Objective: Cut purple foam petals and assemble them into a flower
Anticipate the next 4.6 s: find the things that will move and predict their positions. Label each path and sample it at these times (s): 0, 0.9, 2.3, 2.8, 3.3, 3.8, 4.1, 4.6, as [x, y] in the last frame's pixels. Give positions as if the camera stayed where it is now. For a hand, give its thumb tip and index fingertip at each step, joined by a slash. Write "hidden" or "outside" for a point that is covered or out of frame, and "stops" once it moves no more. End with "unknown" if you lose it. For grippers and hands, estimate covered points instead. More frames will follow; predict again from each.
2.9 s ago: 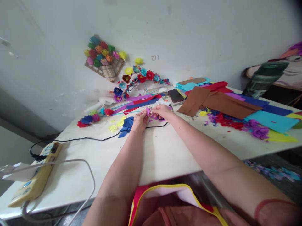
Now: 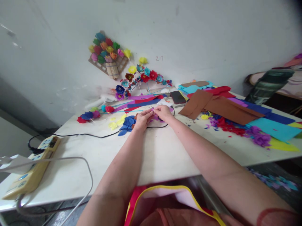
purple petal: [153, 110] [152, 112] [151, 111] [151, 109] [151, 109] [143, 107] [144, 113] [145, 116]
left hand: [154, 112]/[153, 110] [152, 111]/[148, 109] [150, 109]/[149, 113] [144, 105]/[146, 108] [149, 110]/[148, 112] [140, 109]/[140, 111] [142, 114]/[142, 115] [142, 116]/[141, 116]
right hand: [154, 110]/[153, 113] [154, 110]/[153, 110] [151, 111]/[152, 112] [151, 109]/[154, 112] [150, 109]/[153, 113] [153, 108]/[154, 111] [156, 107]/[156, 110] [169, 104]/[167, 103]

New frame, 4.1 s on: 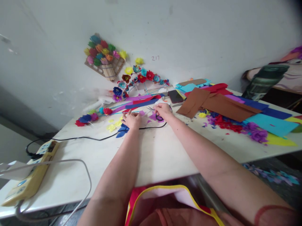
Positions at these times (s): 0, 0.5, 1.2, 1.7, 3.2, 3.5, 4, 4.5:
white hot glue gun: [161, 101] [161, 101] [161, 101] [160, 101] [156, 95] [152, 98] [148, 101] [146, 103]
left hand: [139, 115]/[140, 116] [140, 117]/[139, 116] [149, 117]/[154, 114] [159, 119]/[160, 114] [148, 110]/[150, 112] [148, 108]/[148, 106] [150, 107]/[149, 107] [147, 109]/[147, 110]
right hand: [154, 107]/[154, 110] [166, 104]/[164, 102] [166, 105]/[168, 103] [165, 104]/[165, 102] [155, 102]/[158, 104] [156, 109]/[157, 110] [152, 111]/[154, 112] [151, 113]/[151, 112]

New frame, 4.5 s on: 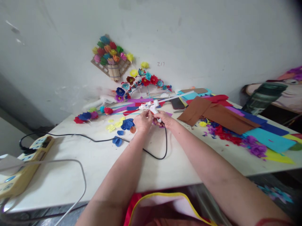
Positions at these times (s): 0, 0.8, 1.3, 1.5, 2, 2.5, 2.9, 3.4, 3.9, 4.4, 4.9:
white hot glue gun: [152, 107] [158, 102] [156, 105] [157, 105] [155, 107] [157, 104] [154, 106] [152, 106] [152, 107] [157, 103] [153, 106]
left hand: [149, 112]/[149, 113] [141, 112]/[142, 110] [149, 109]/[147, 110] [149, 109]/[147, 111] [146, 109]/[146, 115] [143, 112]/[145, 115] [147, 110]/[144, 109] [142, 107]/[143, 111] [142, 111]/[144, 115] [139, 111]/[141, 114] [146, 112]/[147, 111]
right hand: [153, 117]/[153, 116] [156, 111]/[160, 114] [157, 115]/[160, 118] [157, 115]/[160, 118] [155, 117]/[159, 119] [155, 114]/[158, 114] [155, 116]/[158, 117] [153, 117]/[156, 118] [152, 118]/[155, 118] [155, 114]/[158, 114] [153, 117]/[155, 118]

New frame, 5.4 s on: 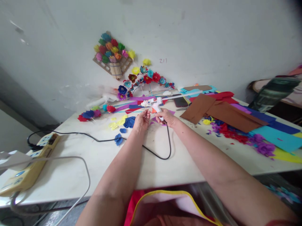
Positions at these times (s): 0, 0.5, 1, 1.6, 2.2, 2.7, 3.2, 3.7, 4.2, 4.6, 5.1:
white hot glue gun: [155, 104] [171, 95] [173, 102] [175, 103] stops
thin teal flower stem: [138, 112] [139, 113] [141, 112] [141, 112] [141, 112] [143, 112] [143, 112] [147, 112] [145, 112] stops
left hand: [146, 111]/[147, 109] [147, 111]/[147, 110] [149, 111]/[150, 110] [148, 112]/[149, 110] [148, 113]/[147, 112] [148, 114]/[151, 109] [151, 114]/[153, 111] [151, 112]/[159, 111] [149, 110]/[155, 112] [153, 110]/[154, 113] [154, 109]/[152, 114]
right hand: [155, 116]/[157, 116] [166, 105]/[168, 105] [171, 110]/[172, 107] [173, 111]/[175, 107] [172, 107]/[170, 108] [158, 109]/[157, 108] [152, 115]/[151, 113] [158, 108]/[158, 112] [155, 110]/[157, 112] [153, 113]/[151, 115] [156, 114]/[152, 115]

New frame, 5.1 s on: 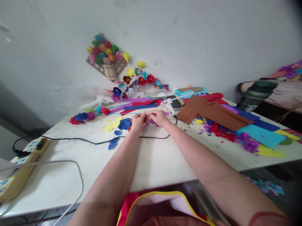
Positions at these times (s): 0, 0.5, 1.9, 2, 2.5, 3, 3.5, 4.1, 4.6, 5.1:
left hand: [148, 110]/[147, 115] [151, 112]/[149, 116] [152, 110]/[155, 116] [151, 109]/[153, 116] [141, 108]/[147, 114] [139, 108]/[143, 112] [140, 112]/[143, 115] [148, 120]/[147, 122] [146, 112]/[144, 115] [147, 111]/[144, 115]
right hand: [150, 115]/[147, 116] [150, 113]/[150, 114] [152, 108]/[153, 113] [155, 106]/[155, 113] [164, 107]/[164, 112] [152, 118]/[149, 119] [158, 114]/[154, 116] [157, 116]/[154, 116] [155, 109]/[154, 112] [150, 109]/[151, 113]

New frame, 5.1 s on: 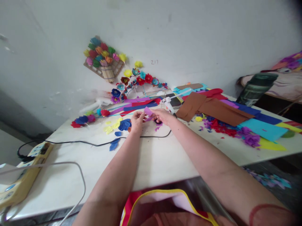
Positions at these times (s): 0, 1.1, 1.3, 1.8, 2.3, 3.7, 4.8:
left hand: [146, 111]/[143, 114] [148, 113]/[145, 116] [150, 114]/[146, 117] [150, 115]/[147, 117] [150, 116]/[147, 117] [147, 116]/[147, 114] [151, 114]/[150, 116]
right hand: [149, 109]/[150, 113] [149, 115]/[152, 116] [151, 116]/[152, 116] stops

